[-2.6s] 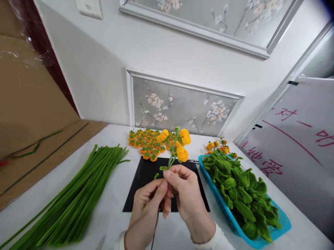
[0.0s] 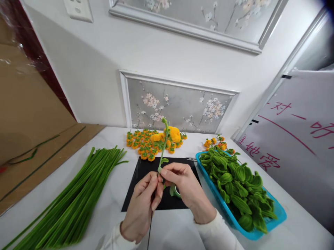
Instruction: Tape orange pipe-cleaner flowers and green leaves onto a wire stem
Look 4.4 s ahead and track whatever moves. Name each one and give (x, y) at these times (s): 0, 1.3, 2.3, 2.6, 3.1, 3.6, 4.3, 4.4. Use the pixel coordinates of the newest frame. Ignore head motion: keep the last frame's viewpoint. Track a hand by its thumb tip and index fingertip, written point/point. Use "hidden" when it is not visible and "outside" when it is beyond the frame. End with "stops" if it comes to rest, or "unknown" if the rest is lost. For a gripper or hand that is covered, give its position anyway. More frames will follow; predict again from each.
left hand: (160, 173)/(160, 185) (160, 170)/(160, 177) (158, 167)/(158, 172) (158, 170)/(159, 178) (158, 170)/(154, 168) (165, 174)/(163, 179) (160, 172)/(160, 178) (158, 172)/(157, 178)
right hand: (161, 171)/(161, 176) (161, 176)/(160, 180) (183, 181)/(178, 176) (157, 172)/(158, 171) (159, 172)/(158, 178) (165, 170)/(159, 170) (159, 173)/(158, 172) (159, 175)/(160, 172)

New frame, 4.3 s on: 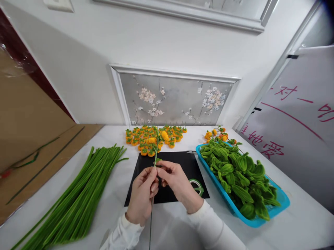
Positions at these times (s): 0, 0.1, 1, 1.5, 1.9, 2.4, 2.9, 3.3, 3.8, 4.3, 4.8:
wire stem with orange flowers: (156, 162) (153, 162) (145, 160) (149, 160) (151, 159) (151, 158) (155, 162) (152, 162) (156, 165) (154, 164) (148, 162)
green pipe-cleaner leaf: hidden hidden hidden hidden hidden (237, 152) (189, 158) (167, 154) (166, 157) (187, 154) hidden
left hand: (157, 168)/(157, 173) (155, 168)/(155, 174) (149, 165)/(150, 167) (152, 165)/(152, 168) (156, 165)/(154, 167) (156, 165)/(154, 165) (157, 168)/(157, 170) (150, 167)/(156, 170) (156, 170)/(160, 175) (155, 168)/(158, 174) (150, 166)/(153, 171)
right hand: (156, 169)/(155, 168) (156, 171)/(157, 167) (184, 162)/(180, 163) (179, 162)/(176, 166) (208, 153)/(201, 150) (244, 156)/(234, 156) (199, 156)/(197, 153) (167, 155)/(167, 153) (168, 158)/(167, 157) (192, 154)/(188, 152) (226, 151)/(220, 143)

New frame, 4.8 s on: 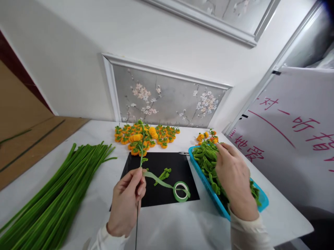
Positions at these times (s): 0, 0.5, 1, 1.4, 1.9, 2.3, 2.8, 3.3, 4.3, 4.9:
wire stem with orange flowers: (141, 164) (132, 164) (131, 163) (131, 162) (131, 163) (132, 164) (139, 166) (146, 167) (150, 169) (150, 169)
single orange pipe-cleaner flower: hidden hidden hidden hidden hidden hidden (168, 140) (171, 148) (165, 152) (167, 152)
left hand: (143, 168)/(146, 173) (135, 168)/(139, 172) (136, 169)/(137, 173) (136, 167)/(137, 172) (135, 168)/(137, 173) (136, 169)/(138, 173) (141, 170)/(143, 175) (147, 173)/(149, 179) (150, 174)/(150, 187) (149, 175)/(150, 189)
right hand: (220, 154)/(213, 146) (175, 140)/(171, 140) (172, 136)/(170, 134) (167, 139)/(163, 139) (168, 142)/(166, 143) (169, 142)/(167, 144) (170, 147)/(166, 151) (162, 158)/(160, 159) (158, 163)/(156, 166) (160, 163)/(158, 167)

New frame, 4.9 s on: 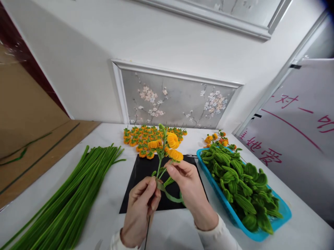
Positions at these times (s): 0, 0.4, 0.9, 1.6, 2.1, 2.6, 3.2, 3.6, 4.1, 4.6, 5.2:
single orange pipe-cleaner flower: (175, 156) (172, 163) (177, 160) (176, 166) (175, 166) (168, 160) (173, 165) (174, 167) (173, 165) (167, 163) (172, 166)
left hand: (157, 178)/(159, 193) (156, 179)/(158, 192) (158, 181)/(160, 192) (159, 184)/(160, 202) (157, 181)/(157, 198) (156, 180)/(157, 193) (155, 181)/(156, 195) (155, 181)/(156, 194) (155, 181)/(155, 201) (152, 177)/(151, 197) (153, 180)/(155, 194)
right hand: (168, 167)/(166, 170) (166, 172)/(165, 177) (170, 169)/(168, 175) (165, 176)/(163, 178) (162, 179)/(163, 177) (167, 174)/(175, 158) (169, 174)/(161, 174) (165, 175)/(162, 166) (168, 172)/(163, 168) (169, 175)/(181, 152) (156, 187)/(159, 181)

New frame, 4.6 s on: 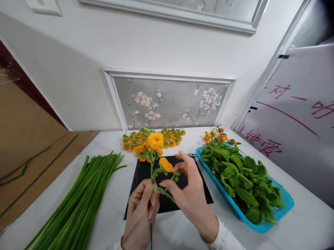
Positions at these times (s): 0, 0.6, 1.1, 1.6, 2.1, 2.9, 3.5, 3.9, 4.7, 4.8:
wire stem with orange flowers: (152, 175) (155, 178) (154, 179) (154, 178) (160, 174) (160, 180) (164, 174) (160, 173) stops
single orange pipe-cleaner flower: (165, 165) (170, 168) (171, 171) (168, 168) (172, 166) (163, 168) (154, 165) (147, 161) (167, 158) (176, 160)
left hand: (152, 181)/(153, 201) (153, 184)/(157, 197) (154, 185)/(156, 200) (153, 185)/(157, 203) (161, 185)/(165, 189) (161, 185)/(165, 200) (164, 187)/(169, 198) (162, 185)/(164, 200) (163, 185)/(165, 198) (162, 185)/(164, 197)
right hand: (168, 177)/(178, 154) (156, 190)/(159, 184) (152, 190)/(153, 197) (152, 185)/(159, 196) (158, 178)/(160, 187) (160, 184)/(162, 193) (161, 184)/(164, 188) (157, 182)/(160, 187) (159, 178)/(158, 179) (159, 178)/(157, 179)

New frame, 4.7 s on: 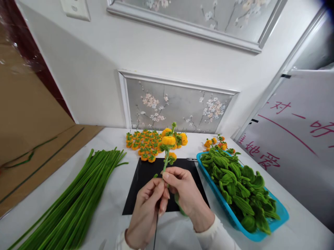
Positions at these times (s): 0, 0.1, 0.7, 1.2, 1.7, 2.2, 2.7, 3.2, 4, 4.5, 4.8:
wire stem with orange flowers: (164, 169) (165, 169) (166, 170) (161, 172) (164, 170) (162, 171) (160, 171) (160, 171) (161, 181) (163, 183) (163, 184)
single orange pipe-cleaner flower: (172, 158) (179, 160) (162, 158) (168, 158) (153, 155) (178, 156) (145, 155) (151, 162) (144, 173) (146, 178) (147, 178)
left hand: (166, 182)/(167, 194) (166, 182)/(166, 193) (168, 182)/(167, 194) (162, 182)/(164, 195) (166, 181)/(165, 192) (163, 179)/(165, 191) (161, 178)/(164, 195) (163, 176)/(164, 176) (167, 187)/(166, 193) (169, 194)/(169, 204) (169, 195)/(170, 206)
right hand: (163, 174)/(162, 176) (163, 175)/(160, 176) (163, 174)/(165, 179) (163, 178)/(161, 183) (162, 176)/(163, 178) (162, 178)/(161, 184) (159, 180)/(160, 180) (159, 181)/(160, 181) (164, 169)/(160, 169) (157, 181)/(152, 177) (158, 181)/(154, 182)

